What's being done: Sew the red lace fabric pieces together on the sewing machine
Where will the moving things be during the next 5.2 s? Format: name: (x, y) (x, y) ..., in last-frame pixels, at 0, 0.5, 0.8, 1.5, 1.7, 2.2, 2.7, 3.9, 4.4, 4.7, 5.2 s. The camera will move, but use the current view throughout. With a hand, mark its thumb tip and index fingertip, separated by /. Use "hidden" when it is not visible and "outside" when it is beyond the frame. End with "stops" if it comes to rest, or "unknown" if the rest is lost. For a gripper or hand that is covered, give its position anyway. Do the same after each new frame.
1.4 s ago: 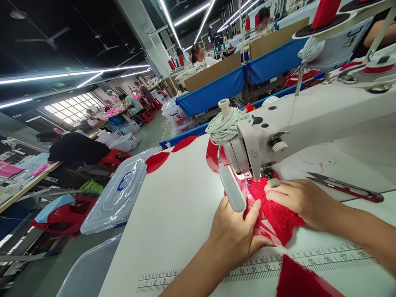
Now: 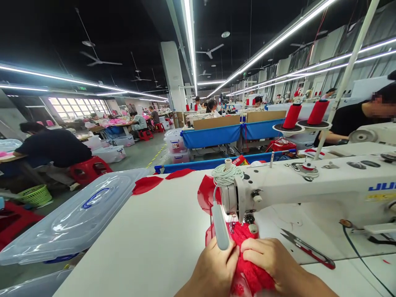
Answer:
left hand: (238, 257)/(240, 251) (233, 263)/(243, 262) (236, 268)/(240, 271) (247, 282)/(236, 281) (249, 284)/(238, 280) (254, 285)/(238, 277) (246, 277)/(238, 276) (255, 294)/(244, 248) outside/(243, 246) outside/(241, 250) (253, 294)/(242, 251)
right hand: (251, 264)/(250, 273) (248, 268)/(248, 273) (251, 267)/(251, 273) (276, 255)/(262, 255) (278, 255)/(268, 258) (248, 256)/(249, 272) (258, 260)/(243, 264) (267, 257)/(254, 262) (264, 258)/(247, 258) (264, 263)/(245, 251) (266, 263)/(250, 259)

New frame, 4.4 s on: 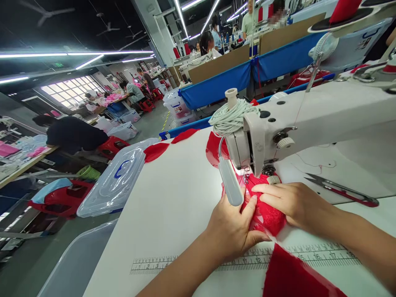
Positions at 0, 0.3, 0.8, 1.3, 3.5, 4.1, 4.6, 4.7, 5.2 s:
left hand: (276, 247)/(256, 195) (275, 244)/(255, 198) (270, 239)/(256, 199) (269, 237)/(255, 199) (268, 234)/(255, 196) (264, 229)/(254, 192) (264, 226)/(254, 191) (264, 227)/(254, 191) (265, 232)/(253, 193)
right hand: (281, 203)/(261, 204) (280, 206)/(259, 198) (282, 206)/(265, 205) (286, 185)/(282, 200) (271, 186)/(275, 201) (275, 187)/(269, 197) (283, 198)/(278, 207) (282, 201)/(282, 212) (281, 200)/(269, 206)

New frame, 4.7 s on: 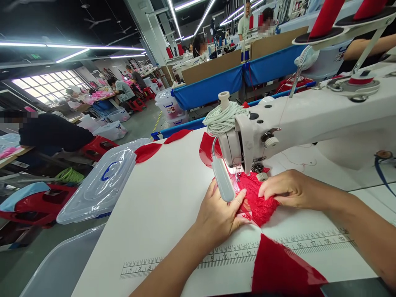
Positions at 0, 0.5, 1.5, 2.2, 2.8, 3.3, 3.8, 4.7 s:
red lace fabric piece: (256, 198) (255, 200) (254, 200) (254, 199) (251, 199) (232, 186) (253, 197) (245, 185)
left hand: (254, 222)/(245, 189) (255, 226)/(244, 190) (257, 229)/(244, 190) (256, 224)/(243, 189) (265, 229)/(242, 196) (251, 216)/(245, 209) (241, 200)/(246, 209) (242, 198)/(242, 209)
right hand: (270, 197)/(270, 207) (269, 197)/(258, 202) (266, 195)/(268, 205) (264, 193)/(266, 202) (268, 198)/(259, 204) unknown

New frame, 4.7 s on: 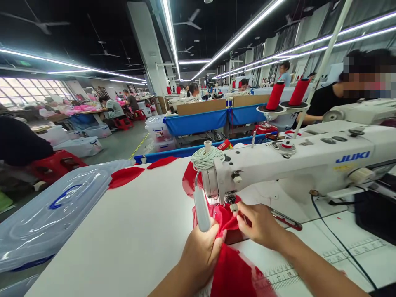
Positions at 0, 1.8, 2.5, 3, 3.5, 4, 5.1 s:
red lace fabric piece: (223, 218) (226, 219) (223, 214) (229, 213) (224, 222) (227, 229) (228, 233)
left hand: (219, 231)/(219, 244) (210, 222)/(217, 225) unknown

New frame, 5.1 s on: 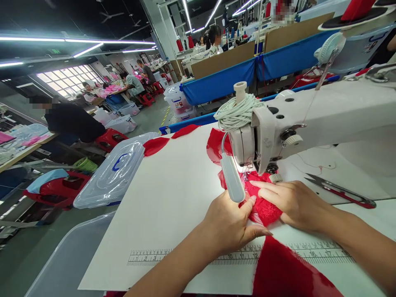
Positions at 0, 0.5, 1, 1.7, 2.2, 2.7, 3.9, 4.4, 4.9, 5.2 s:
red lace fabric piece: (260, 200) (261, 199) (260, 198) (259, 194) (259, 194) (258, 192) (253, 184) stops
left hand: (275, 238)/(251, 204) (279, 241)/(255, 199) (278, 237)/(254, 196) (273, 231)/(252, 191) (277, 237)/(253, 194) (272, 227)/(251, 188) (250, 191)/(250, 193) (250, 193)/(251, 191) (248, 192)/(251, 199) (244, 191)/(242, 202)
right hand: (287, 206)/(269, 205) (283, 203)/(268, 203) (286, 204)/(260, 196) (283, 197)/(262, 195) (286, 198)/(264, 196) (279, 193)/(263, 194) (261, 188)/(261, 194) (261, 188)/(261, 195) (262, 189)/(261, 194) (278, 185)/(266, 183)

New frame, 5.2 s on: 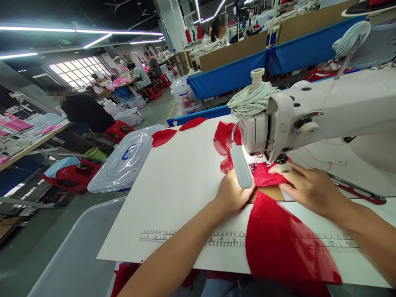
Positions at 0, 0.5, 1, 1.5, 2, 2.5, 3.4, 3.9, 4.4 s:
left hand: (249, 181)/(248, 192) (257, 186)/(253, 192) (253, 189)/(255, 194) (285, 223)/(261, 187) (284, 222)/(261, 187) (279, 216)/(258, 184) (283, 219)/(257, 184) (291, 236)/(259, 189) (287, 227)/(257, 185)
right hand: (284, 177)/(272, 175) (268, 182)/(265, 184) (277, 186)/(268, 190) (283, 189)/(280, 196) (283, 190)/(281, 197) (282, 187)/(280, 194) (281, 180)/(277, 187) unknown

